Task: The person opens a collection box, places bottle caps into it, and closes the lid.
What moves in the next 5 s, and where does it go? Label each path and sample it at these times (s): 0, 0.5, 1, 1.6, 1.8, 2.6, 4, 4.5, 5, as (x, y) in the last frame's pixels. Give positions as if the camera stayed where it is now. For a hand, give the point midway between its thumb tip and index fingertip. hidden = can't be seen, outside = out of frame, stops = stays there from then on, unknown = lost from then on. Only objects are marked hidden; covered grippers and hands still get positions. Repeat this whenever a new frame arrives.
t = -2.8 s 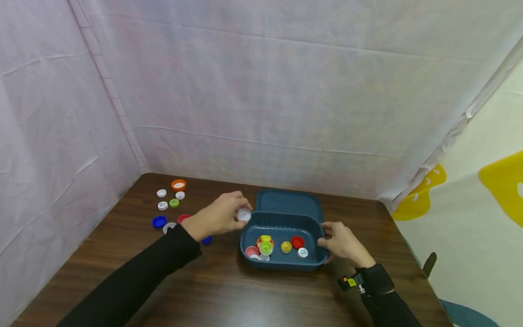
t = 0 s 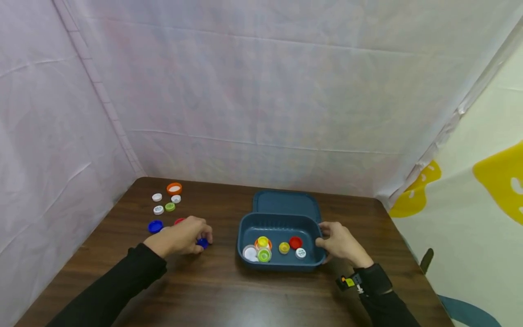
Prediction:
small dark blue bottle cap: (203, 243) (206, 241) (222, 228) (248, 246) (249, 251) stops
large red bottle cap: (179, 221) (179, 221) (179, 221) (179, 221) (179, 221) hidden (183, 221) (193, 216) (215, 214)
left hand: (206, 247) (211, 244) (225, 232) (249, 240) (249, 239) (216, 224) (187, 223) (199, 218) (221, 217)

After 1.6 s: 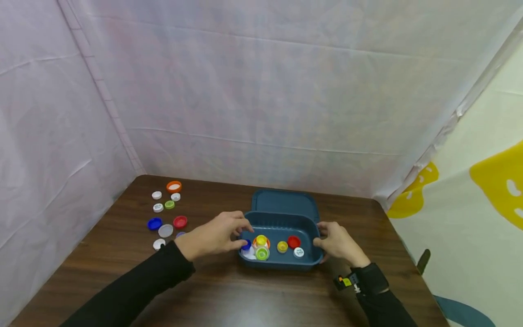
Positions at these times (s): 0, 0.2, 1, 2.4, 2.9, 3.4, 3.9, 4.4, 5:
large red bottle cap: (180, 222) (180, 222) hidden (182, 219) (192, 214) (214, 212) (242, 221) (250, 237) (249, 235)
left hand: (247, 238) (247, 237) (214, 222) (186, 221) (198, 216) (220, 215) (247, 226) (258, 236) (240, 224)

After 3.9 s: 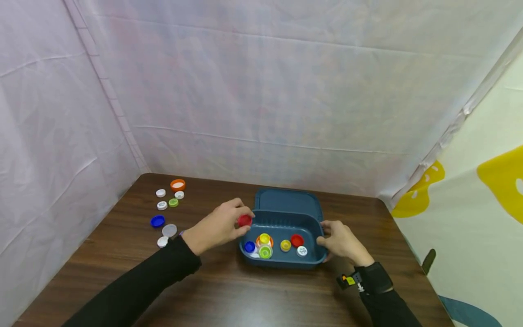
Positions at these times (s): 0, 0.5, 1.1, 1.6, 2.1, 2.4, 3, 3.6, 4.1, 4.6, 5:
large red bottle cap: (244, 220) (253, 236) stops
translucent blue-violet bottle cap: (185, 235) (185, 235) (185, 235) (185, 235) (185, 235) (185, 236) (194, 231) (231, 220) (256, 227) (252, 234) (251, 235)
left hand: (250, 225) (260, 235) (243, 223) (211, 232) (194, 240) (191, 241) (201, 236) (236, 225) (260, 233) (263, 236) (246, 226)

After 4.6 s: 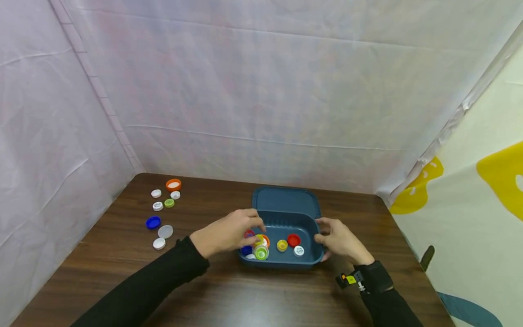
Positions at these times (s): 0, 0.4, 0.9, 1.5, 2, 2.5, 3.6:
orange cap with white liner: (173, 184) (173, 184) (173, 184) (178, 184) (181, 184) (185, 183) (240, 205)
left hand: (259, 236) (242, 227) (209, 200) (190, 185) (183, 186) (187, 185) (245, 211)

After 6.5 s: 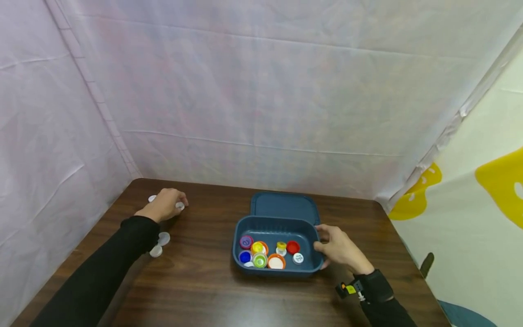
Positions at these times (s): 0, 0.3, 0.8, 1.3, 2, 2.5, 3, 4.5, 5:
small white bottle cap: (180, 205) (189, 203) (228, 212) (252, 227) (263, 236) stops
small white bottle cap: (152, 198) (152, 198) (152, 198) (152, 198) (152, 198) (152, 198) hidden (184, 197) (222, 207)
left hand: (183, 207) (193, 205) (231, 216) (255, 230) (240, 215) (200, 195) (173, 195) (190, 199) (227, 211)

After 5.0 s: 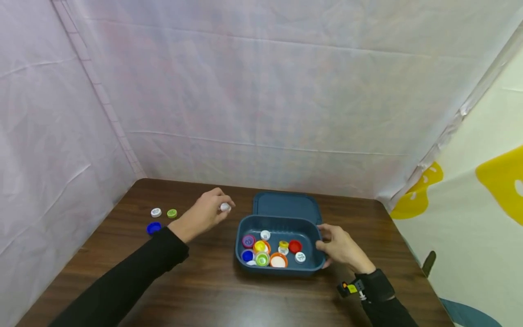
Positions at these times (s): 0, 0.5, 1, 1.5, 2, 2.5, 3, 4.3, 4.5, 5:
small white bottle cap: (225, 206) (251, 227) (256, 234) (256, 234) (256, 234) (256, 234) (256, 234) (256, 234) (256, 234) hidden
small white bottle cap: (156, 213) (156, 213) (156, 213) (156, 213) (156, 213) (156, 213) (161, 212) (218, 212) (238, 218) (264, 233)
left hand: (230, 210) (255, 232) (252, 229) (235, 218) (196, 207) (170, 211) (163, 212) (221, 214) (240, 222) (268, 238)

